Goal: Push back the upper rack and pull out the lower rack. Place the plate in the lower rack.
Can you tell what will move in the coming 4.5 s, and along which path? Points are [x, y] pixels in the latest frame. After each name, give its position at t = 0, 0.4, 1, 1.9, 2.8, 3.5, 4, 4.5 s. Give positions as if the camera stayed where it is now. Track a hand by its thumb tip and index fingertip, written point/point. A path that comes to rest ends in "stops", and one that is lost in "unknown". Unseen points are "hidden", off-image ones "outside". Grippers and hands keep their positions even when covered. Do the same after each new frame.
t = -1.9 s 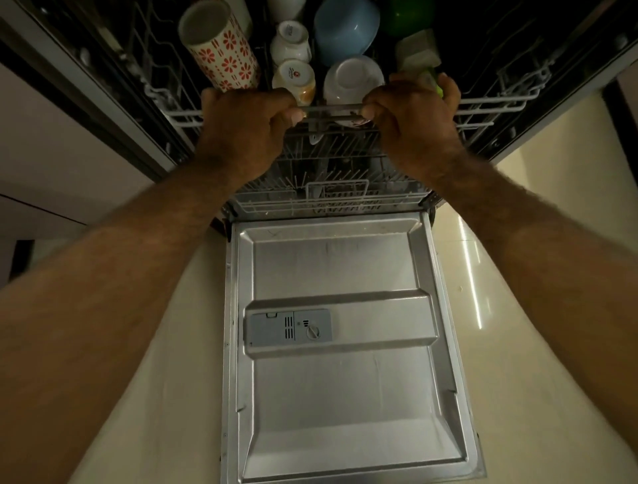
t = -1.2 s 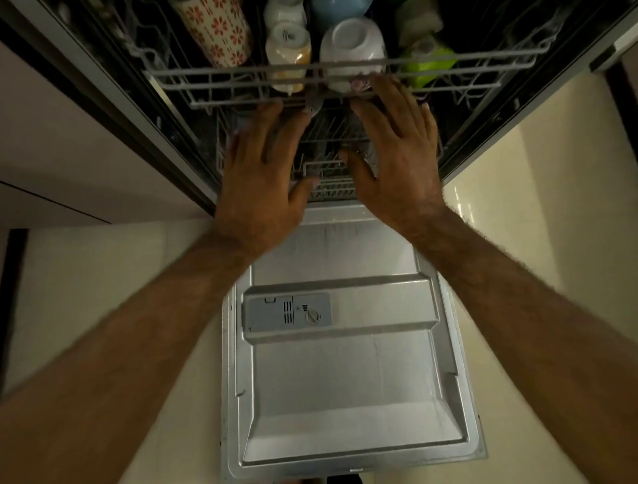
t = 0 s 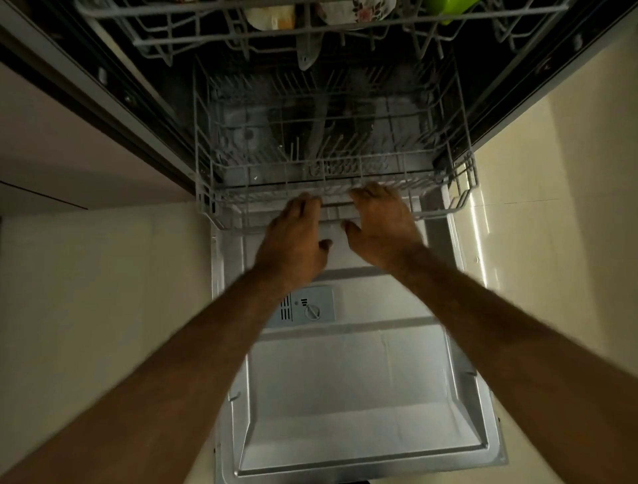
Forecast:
lower wire dishwasher rack: [329, 140] [336, 200] [348, 275] [305, 291] [305, 291] [305, 291] [305, 291] hidden
left hand: [330, 244]/[317, 199] [338, 326]/[325, 279] [350, 439]/[341, 408] [303, 439]/[224, 315] unknown
right hand: [344, 224]/[351, 190] [352, 304]/[361, 274] [370, 429]/[376, 400] [309, 449]/[344, 349] unknown

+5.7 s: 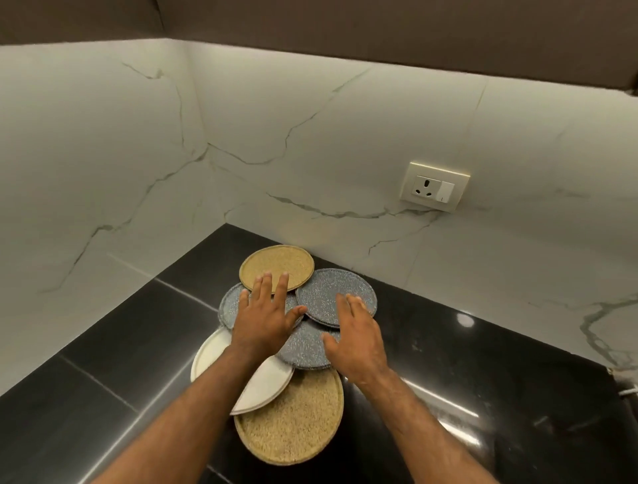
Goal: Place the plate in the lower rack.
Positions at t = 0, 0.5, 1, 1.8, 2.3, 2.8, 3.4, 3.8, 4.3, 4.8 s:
small tan speckled plate: [276, 266] [276, 266] [275, 269] [284, 273] [361, 422] outside hidden hidden hidden hidden
dark grey speckled plate: [336, 294] [336, 294] [335, 301] [372, 329] outside outside hidden hidden hidden hidden
left hand: [302, 303]/[282, 270] [275, 278]/[248, 281] [265, 285]/[245, 289] [277, 290]/[271, 289] outside/[345, 474] outside unknown
right hand: [322, 327]/[342, 287] [340, 304]/[364, 289] [360, 317]/[378, 310] [399, 325]/[399, 328] outside outside unknown

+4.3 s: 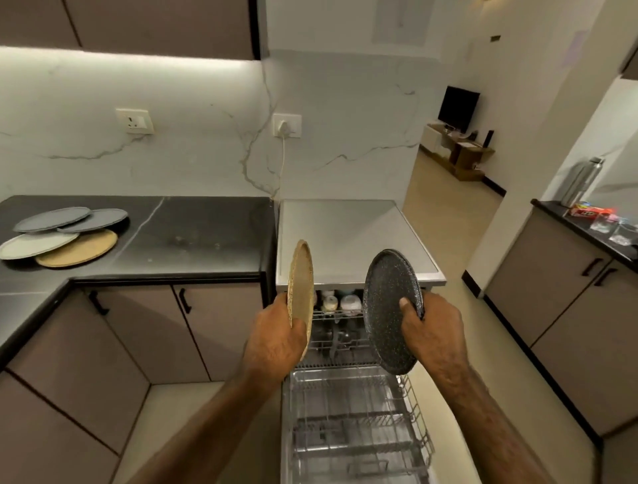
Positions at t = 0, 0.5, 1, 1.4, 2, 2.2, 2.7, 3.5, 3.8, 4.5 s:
small tan speckled plate: [301, 297] [363, 347] [363, 394] [364, 402] [366, 398] [367, 399] [368, 404] [396, 391] [394, 382] [389, 389]
dark grey speckled plate: [393, 311] [430, 356] [425, 399] [412, 390] [400, 386] [401, 385] [402, 390] stops
left hand: [303, 311]/[296, 294] [367, 367]/[361, 359] [362, 410]/[358, 406] [365, 418]/[364, 417] [367, 414]/[367, 417] [368, 415]/[367, 416] [369, 420]/[368, 420] [362, 411]/[341, 408] [363, 417]/[345, 410] [358, 418]/[342, 410]
right hand: [403, 295]/[409, 300] [441, 352]/[443, 361] [434, 400]/[438, 407] [419, 394]/[423, 395] [405, 390]/[408, 390] [406, 392]/[410, 390] [402, 399]/[420, 391] [410, 403]/[409, 398] [404, 394]/[405, 383] [399, 410]/[401, 404]

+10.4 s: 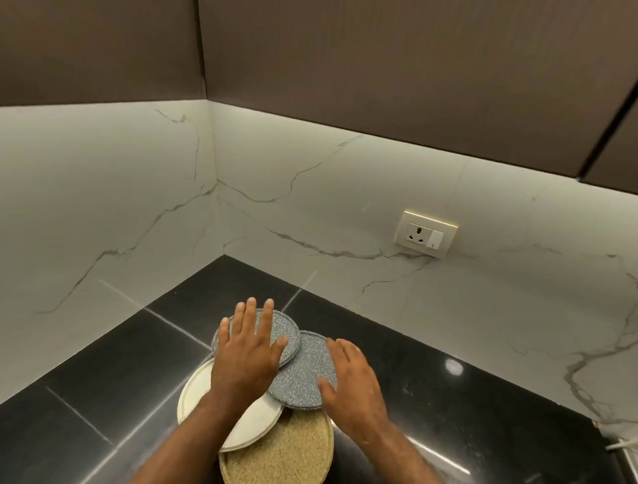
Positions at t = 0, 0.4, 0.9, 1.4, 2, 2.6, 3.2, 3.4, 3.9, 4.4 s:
grey speckled plate: [261, 336] [261, 336] [257, 338] [272, 327] outside outside hidden hidden hidden hidden
grey speckled plate: [302, 370] [302, 370] [306, 370] [331, 385] outside outside hidden hidden hidden hidden
left hand: [286, 332]/[267, 296] [257, 346]/[227, 332] [249, 351]/[220, 352] [254, 334]/[248, 336] outside unknown
right hand: [316, 374]/[331, 330] [321, 382]/[336, 356] [336, 395]/[341, 379] [357, 384]/[352, 384] outside unknown

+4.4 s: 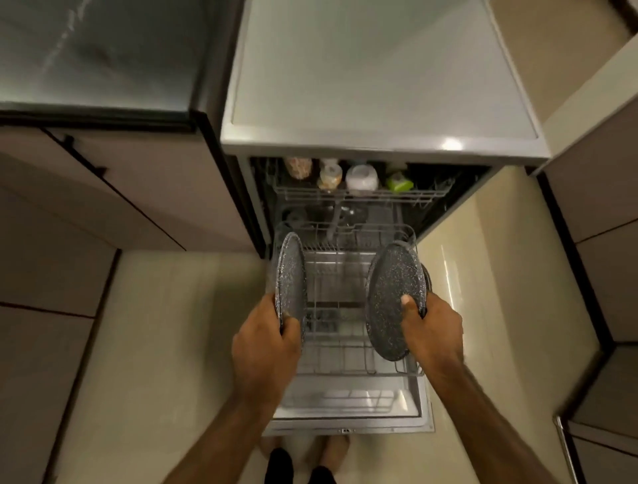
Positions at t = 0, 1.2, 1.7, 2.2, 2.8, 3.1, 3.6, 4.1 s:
grey speckled plate: [291, 289] [313, 306] [315, 308] [313, 304] [322, 288] [328, 291] stops
grey speckled plate: [396, 300] [361, 294] [359, 297] stops
left hand: [284, 312]/[286, 310] [309, 320]/[308, 318] [311, 322]/[309, 323] [310, 317]/[307, 312] [320, 297]/[315, 291] [327, 306]/[321, 299] [336, 307]/[318, 297] [325, 273]/[303, 251]
right hand: [408, 293]/[412, 292] [374, 292]/[378, 293] [368, 298]/[382, 290] [357, 309]/[370, 296] [365, 324]/[372, 316] [380, 324]/[383, 318] [371, 319]/[377, 310] [353, 276]/[362, 259]

